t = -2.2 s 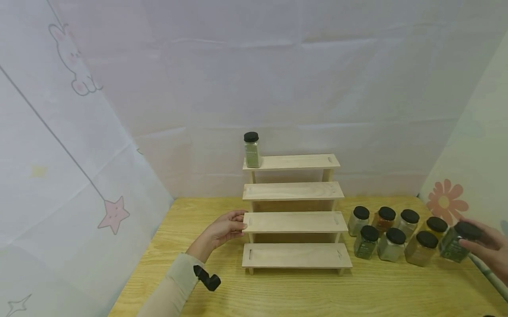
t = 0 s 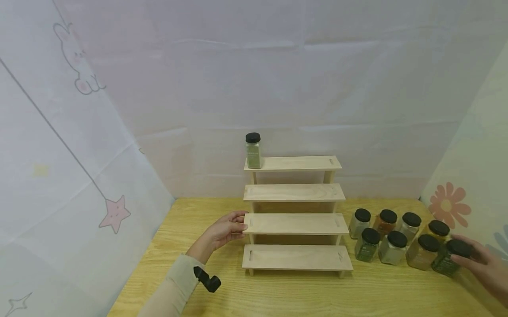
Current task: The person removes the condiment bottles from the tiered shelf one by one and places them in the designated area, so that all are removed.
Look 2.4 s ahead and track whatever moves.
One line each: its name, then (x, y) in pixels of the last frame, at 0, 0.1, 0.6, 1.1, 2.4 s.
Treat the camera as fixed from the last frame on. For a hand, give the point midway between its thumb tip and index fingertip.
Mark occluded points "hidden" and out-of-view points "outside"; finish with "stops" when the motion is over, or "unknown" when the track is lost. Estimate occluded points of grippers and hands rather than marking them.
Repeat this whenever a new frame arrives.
right hand: (445, 240) (449, 238) (449, 212) (414, 193) unknown

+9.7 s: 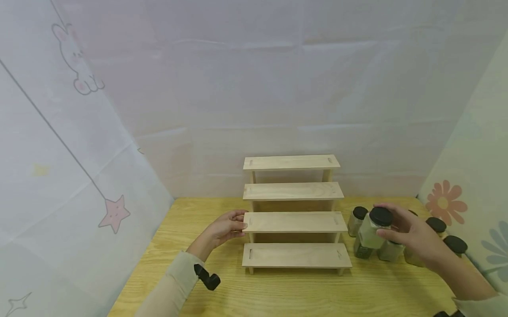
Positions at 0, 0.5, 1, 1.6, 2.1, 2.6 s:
black-lidded jar of pale green powder: (374, 228) (379, 241) (381, 250) (380, 260) (379, 264) hidden
right hand: (370, 217) (375, 229) (376, 239) (375, 248) (373, 254) unknown

